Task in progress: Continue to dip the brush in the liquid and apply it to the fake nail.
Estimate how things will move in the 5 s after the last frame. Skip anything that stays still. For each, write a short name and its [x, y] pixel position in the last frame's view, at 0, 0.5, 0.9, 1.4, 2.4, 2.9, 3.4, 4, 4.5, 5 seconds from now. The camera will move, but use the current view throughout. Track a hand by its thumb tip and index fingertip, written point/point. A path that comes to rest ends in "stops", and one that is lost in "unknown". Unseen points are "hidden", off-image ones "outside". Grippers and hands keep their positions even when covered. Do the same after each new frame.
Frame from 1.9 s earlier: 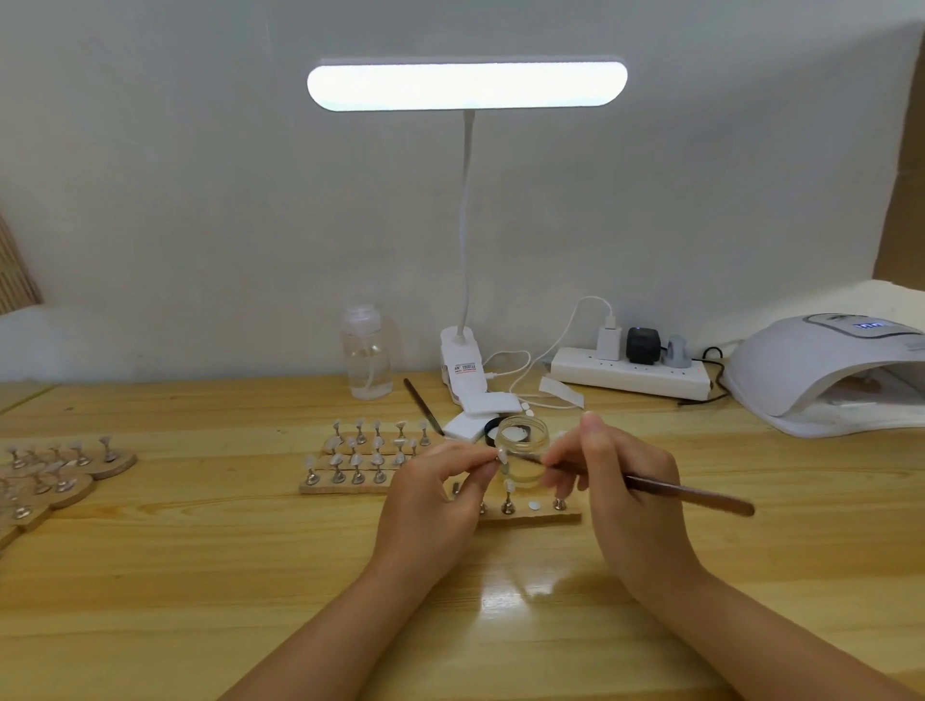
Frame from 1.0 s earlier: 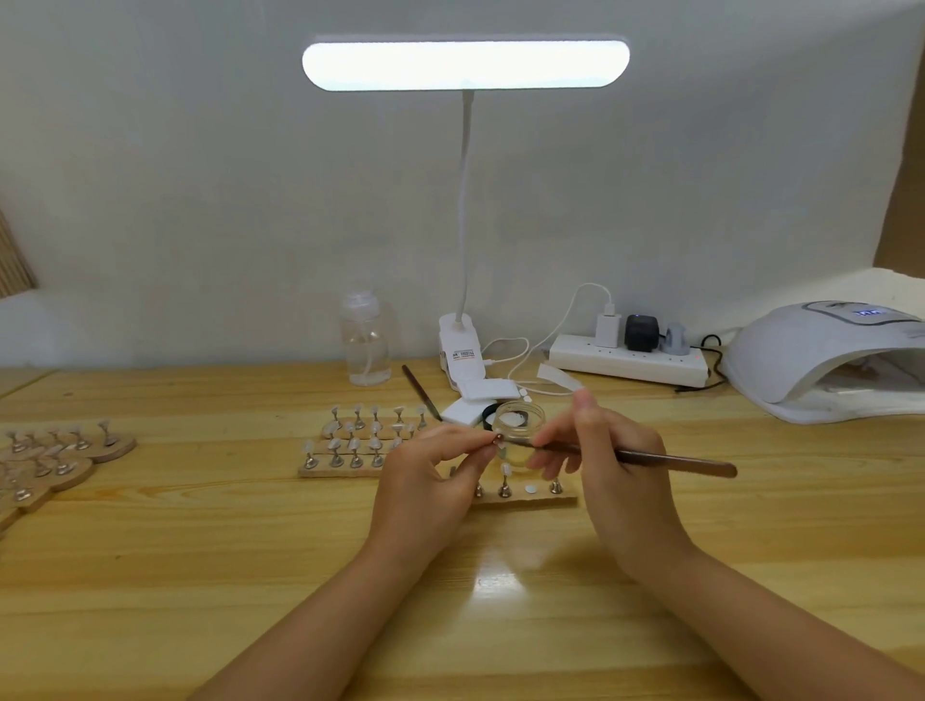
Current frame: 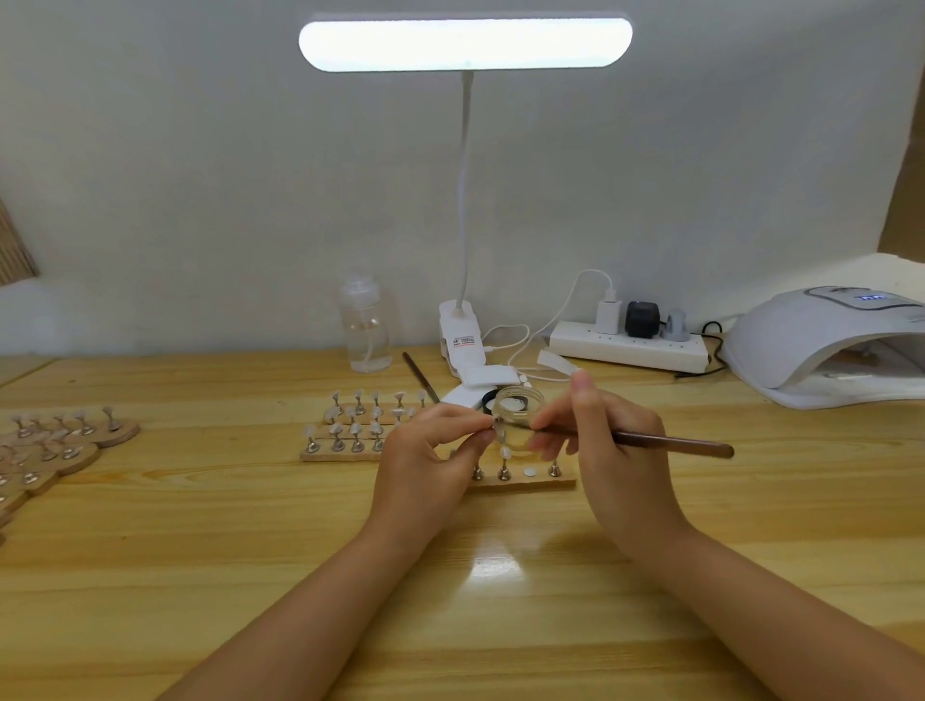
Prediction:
brown-handled nail brush: [619, 437] [612, 436] [623, 438] [617, 441] [582, 443] [597, 445] [589, 467] [606, 455] stops
fake nail on metal peg: [497, 428] [497, 426] [498, 427] [499, 427] [508, 426] [532, 426] [531, 461] stops
left hand: [490, 435]/[504, 415] [492, 435]/[507, 415] [493, 432]/[508, 411] [495, 434]/[509, 413] [508, 442]/[515, 405] [532, 461]/[517, 398] [526, 477]/[511, 410] stops
right hand: [577, 366]/[528, 423] [570, 361]/[528, 419] [576, 359]/[532, 431] [567, 371]/[529, 430] [494, 440]/[510, 401] [520, 417]/[525, 400] [521, 456]/[520, 432] [530, 438]/[534, 423] [544, 444]/[554, 438] [543, 453]/[558, 440]

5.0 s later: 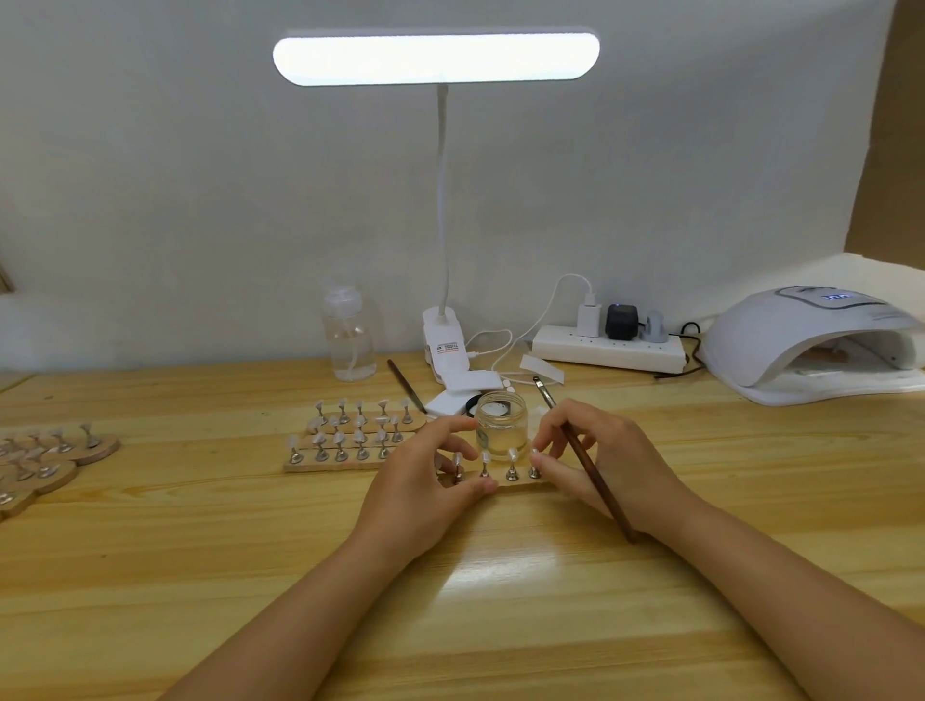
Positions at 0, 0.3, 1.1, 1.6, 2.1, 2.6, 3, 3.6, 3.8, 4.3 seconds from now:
brown-handled nail brush: [584, 458] [602, 443] [595, 448] [554, 353] [549, 347] [598, 344] [606, 421] [587, 445] stops
fake nail on metal peg: [535, 465] [551, 443] [485, 435] [471, 430] [467, 423] [471, 423] [465, 422] [469, 429] stops
left hand: [502, 482]/[488, 419] [501, 480]/[489, 419] [498, 444]/[501, 444] [483, 436]/[491, 420] [478, 437]/[483, 419] stops
right hand: [524, 457]/[536, 444] [543, 429]/[556, 423] [542, 393]/[506, 402] [498, 340]/[528, 367] [501, 329]/[528, 364] [567, 304]/[572, 349] [554, 371]/[524, 393] [530, 376]/[502, 431] [530, 375]/[503, 426] [535, 376]/[504, 423]

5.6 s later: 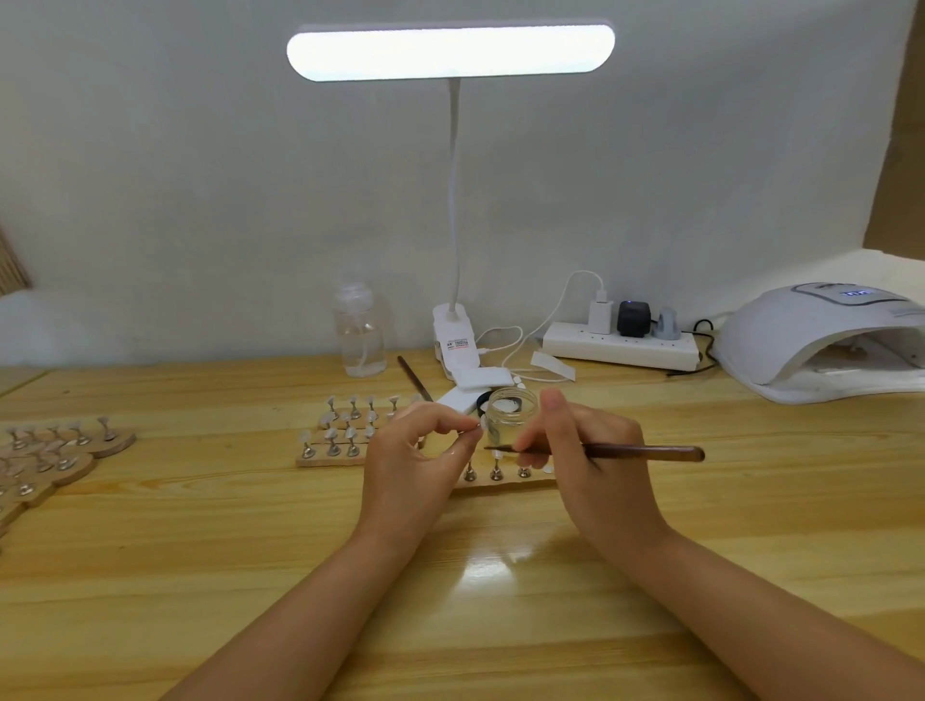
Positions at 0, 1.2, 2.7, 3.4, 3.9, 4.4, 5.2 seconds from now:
left hand: [480, 433]/[484, 429] [482, 435]/[488, 430] [480, 430]/[487, 409] stops
right hand: [548, 390]/[510, 438] [541, 384]/[509, 424] [561, 375]/[517, 415] [554, 374]/[515, 429] [537, 370]/[509, 421] [535, 372]/[508, 416] [547, 376]/[509, 417]

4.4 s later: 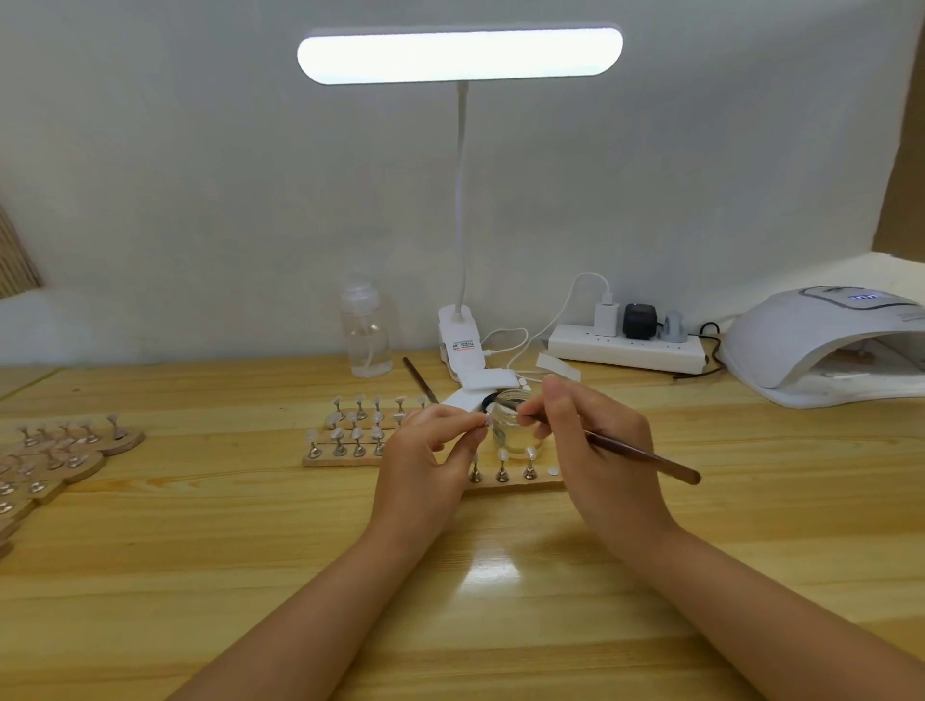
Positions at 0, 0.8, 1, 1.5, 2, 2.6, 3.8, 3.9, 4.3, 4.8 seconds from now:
right hand: [542, 374]/[515, 417] [554, 378]/[516, 419] [563, 374]/[522, 416] [569, 373]/[523, 417] [574, 373]/[527, 430] [550, 374]/[516, 435] [541, 378]/[515, 435] [551, 379]/[521, 439] stops

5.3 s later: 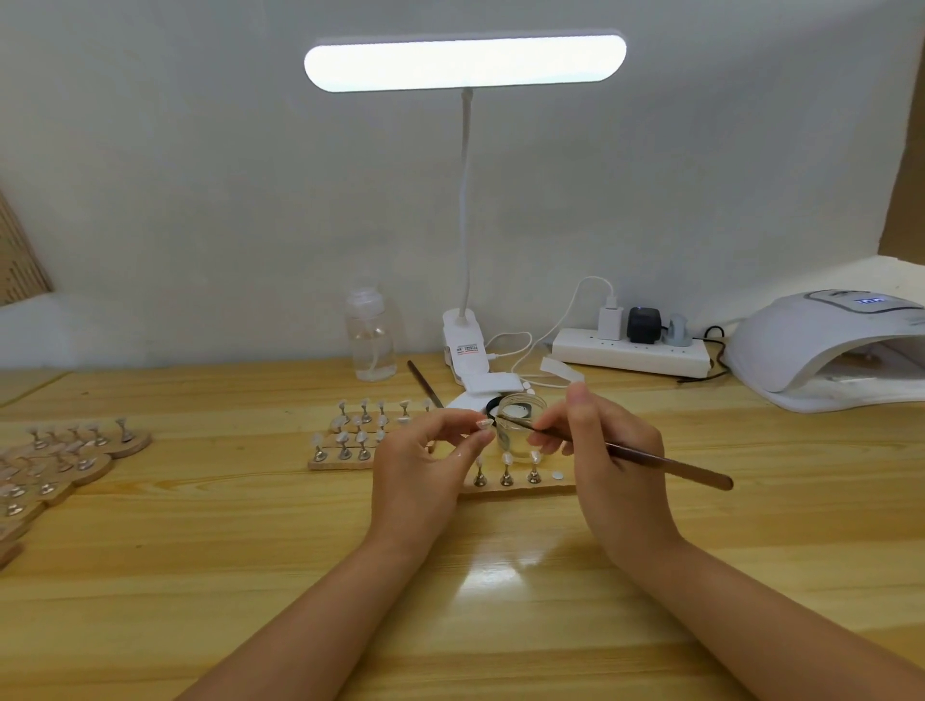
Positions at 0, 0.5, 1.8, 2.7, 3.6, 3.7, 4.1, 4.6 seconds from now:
right hand: [572, 387]/[530, 427] [552, 379]/[525, 449] [568, 393]/[528, 443] [562, 387]/[523, 432] [565, 389]/[525, 425] [554, 393]/[517, 432] [549, 391]/[519, 439] [538, 397]/[515, 443]

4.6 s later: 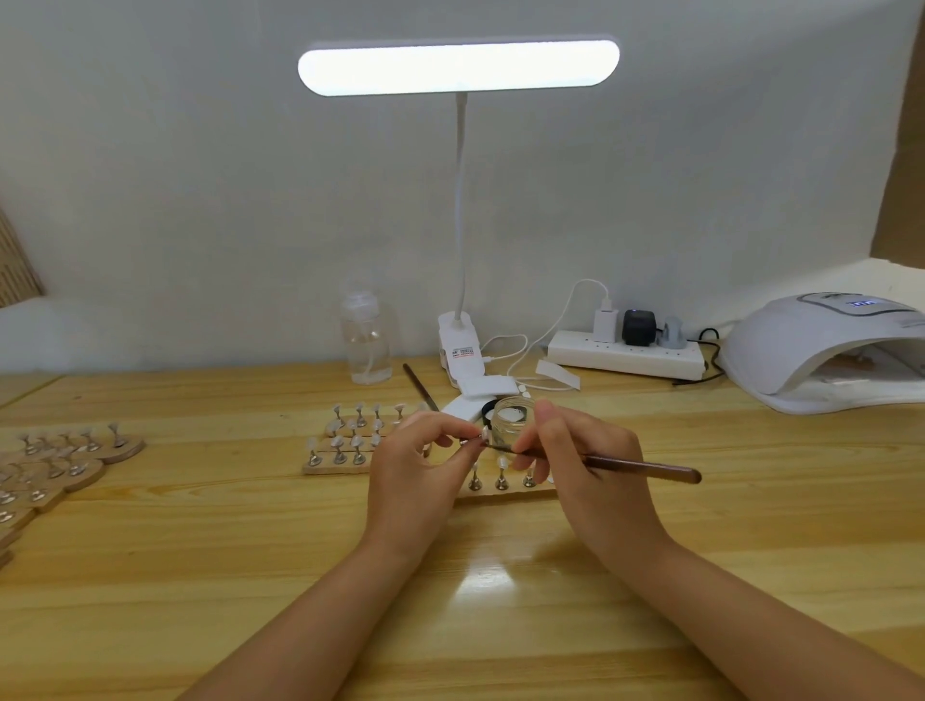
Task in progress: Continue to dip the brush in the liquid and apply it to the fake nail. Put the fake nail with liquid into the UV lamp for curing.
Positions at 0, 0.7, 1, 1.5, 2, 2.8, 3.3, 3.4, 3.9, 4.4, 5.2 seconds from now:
brown-handled nail brush: [593, 461] [562, 462] [567, 466] [622, 447] [621, 455] [597, 469] [575, 479] stops
fake nail on metal peg: [529, 478] [529, 478] [529, 478] [529, 478] [529, 478] [529, 478] [533, 476] [533, 475] [529, 455] [695, 427] outside
fake nail on metal peg: [483, 434] [498, 438] [501, 439] [555, 452] [552, 473] [553, 471] [553, 470] [552, 471] [541, 449] [658, 441] outside
wooden nail holder strip with pegs: [502, 490] [502, 490] [502, 490] [502, 490] [502, 490] [501, 492] [501, 492] [502, 492] [494, 475] [613, 457] [901, 380]
left hand: [487, 442]/[487, 438] [500, 454]/[509, 433] [515, 453]/[517, 434] [515, 473]/[506, 410] [503, 491]/[489, 416] [499, 494]/[497, 429] [498, 495]/[501, 429] [497, 495]/[501, 431] [492, 480]/[494, 422] [599, 467]/[607, 375] [872, 378]/[839, 308]
right hand: [533, 402]/[510, 448] [486, 452]/[495, 425] [495, 449]/[504, 430] [549, 446]/[557, 434] [545, 456]/[557, 444] [583, 443]/[552, 428] [561, 456]/[544, 443] [564, 455]/[547, 438] [659, 441]/[642, 434] [688, 465]/[656, 416] outside

